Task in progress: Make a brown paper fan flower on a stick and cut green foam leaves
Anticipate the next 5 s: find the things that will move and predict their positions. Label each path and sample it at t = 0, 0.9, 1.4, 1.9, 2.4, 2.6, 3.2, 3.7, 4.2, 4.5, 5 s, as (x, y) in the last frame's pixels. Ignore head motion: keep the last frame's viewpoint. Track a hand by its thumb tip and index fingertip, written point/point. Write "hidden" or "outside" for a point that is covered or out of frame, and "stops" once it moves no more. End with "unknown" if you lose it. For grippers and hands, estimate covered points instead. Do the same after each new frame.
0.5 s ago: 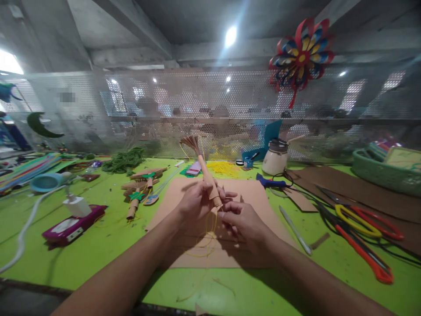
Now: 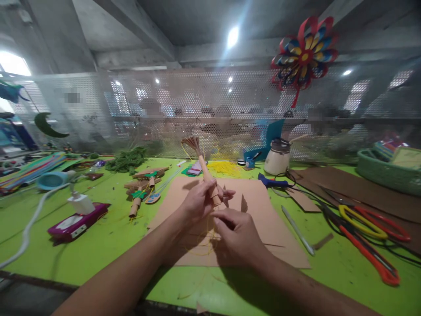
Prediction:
brown paper fan flower on a stick with yellow string: (207, 174) (206, 171) (205, 168) (212, 168) (209, 169) (209, 171) (207, 168) (211, 169) (207, 167) (210, 167) (206, 163)
left hand: (217, 182)/(220, 191) (211, 176)/(219, 180) (210, 177)/(216, 181) (213, 181)/(219, 187) (211, 179)/(216, 183) (213, 179)/(217, 182) (211, 177)/(217, 180) (213, 173)/(218, 180) (213, 172)/(218, 181) (213, 174)/(220, 183) (210, 172)/(217, 175)
right hand: (218, 218)/(208, 217) (212, 222)/(215, 236) (219, 212)/(215, 208) (215, 215)/(215, 220) (213, 222)/(217, 231) (212, 220)/(217, 228) (213, 220)/(214, 231) (208, 224)/(215, 236) (201, 250)/(209, 254) (199, 258)/(208, 260) (201, 245)/(208, 252)

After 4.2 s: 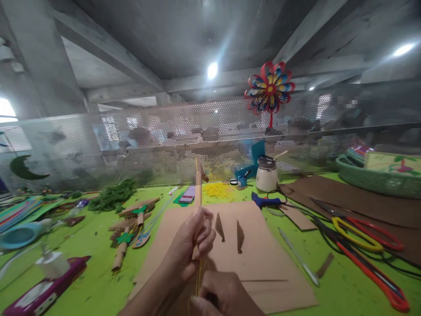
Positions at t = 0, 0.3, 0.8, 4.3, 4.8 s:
brown paper fan flower on a stick with yellow string: (199, 202) (201, 202) (197, 198) (187, 200) (186, 200)
left hand: (204, 208)/(210, 217) (205, 210)/(212, 220) (201, 208)/(209, 211) (203, 209)/(201, 221) (204, 210)/(202, 219)
right hand: (199, 306)/(208, 311) outside (199, 300)/(207, 309) unknown

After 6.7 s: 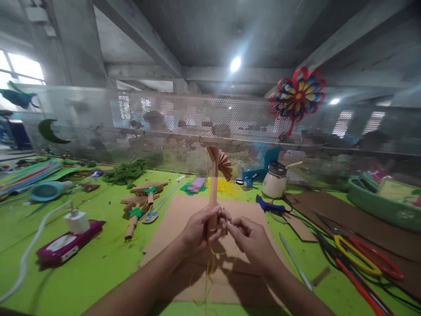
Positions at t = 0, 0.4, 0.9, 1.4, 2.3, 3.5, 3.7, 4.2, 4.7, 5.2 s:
brown paper fan flower on a stick with yellow string: (214, 187) (213, 188) (239, 204) (231, 196) (232, 201) (238, 206) (238, 206) (240, 209) (242, 207) (245, 203)
left hand: (219, 206)/(225, 216) (220, 214)/(220, 222) (232, 238)/(235, 246) (229, 223)/(225, 234) (236, 228)/(234, 253) (236, 237)/(238, 249) (237, 237)/(239, 250) (240, 239)/(242, 243) unknown
right hand: (226, 224)/(228, 232) (235, 216)/(231, 218) (264, 190)/(262, 190) (262, 201)/(260, 210) (243, 216)/(240, 220) (247, 214)/(241, 217) (244, 215)/(242, 221) (241, 210)/(246, 225) (235, 212)/(242, 223) (242, 206)/(245, 214)

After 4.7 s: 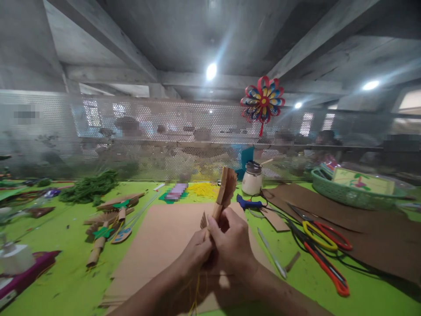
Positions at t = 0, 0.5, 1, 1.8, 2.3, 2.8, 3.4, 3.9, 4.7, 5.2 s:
brown paper fan flower on a stick with yellow string: (217, 211) (221, 206) (222, 207) (223, 209) (224, 211) (225, 210) (225, 210) (217, 200) (220, 204) (219, 204)
right hand: (211, 217)/(218, 227) (217, 210)/(220, 218) (233, 203)/(232, 209) (249, 197)/(245, 194) (245, 200)/(244, 200) (247, 198)/(244, 199) (246, 198)/(245, 198) (235, 210)/(236, 219) (223, 217)/(219, 221) (221, 219)/(214, 220)

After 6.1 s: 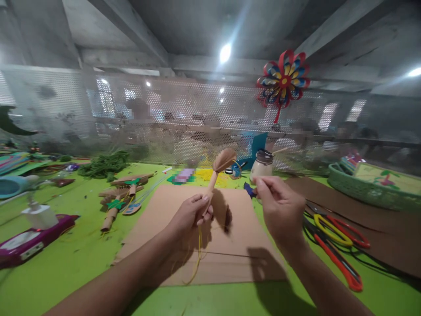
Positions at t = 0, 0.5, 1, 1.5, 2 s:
brown paper fan flower on a stick with yellow string: (213, 180) (202, 170) (203, 174) (200, 173) (196, 173)
left hand: (211, 197)/(210, 207) (200, 185)/(207, 188) (204, 187)/(214, 192) (203, 188)/(207, 186) (202, 188)/(206, 191)
right hand: (258, 183)/(252, 182) (201, 228)/(195, 224) (200, 223)/(202, 233) (214, 224)/(207, 221) (211, 216)/(209, 220)

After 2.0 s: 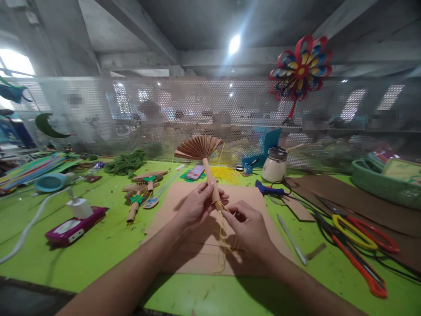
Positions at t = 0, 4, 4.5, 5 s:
brown paper fan flower on a stick with yellow string: (209, 170) (207, 158) stops
left hand: (214, 185)/(218, 188) (211, 182)/(211, 187) (211, 185)/(210, 187) (211, 183)/(210, 183)

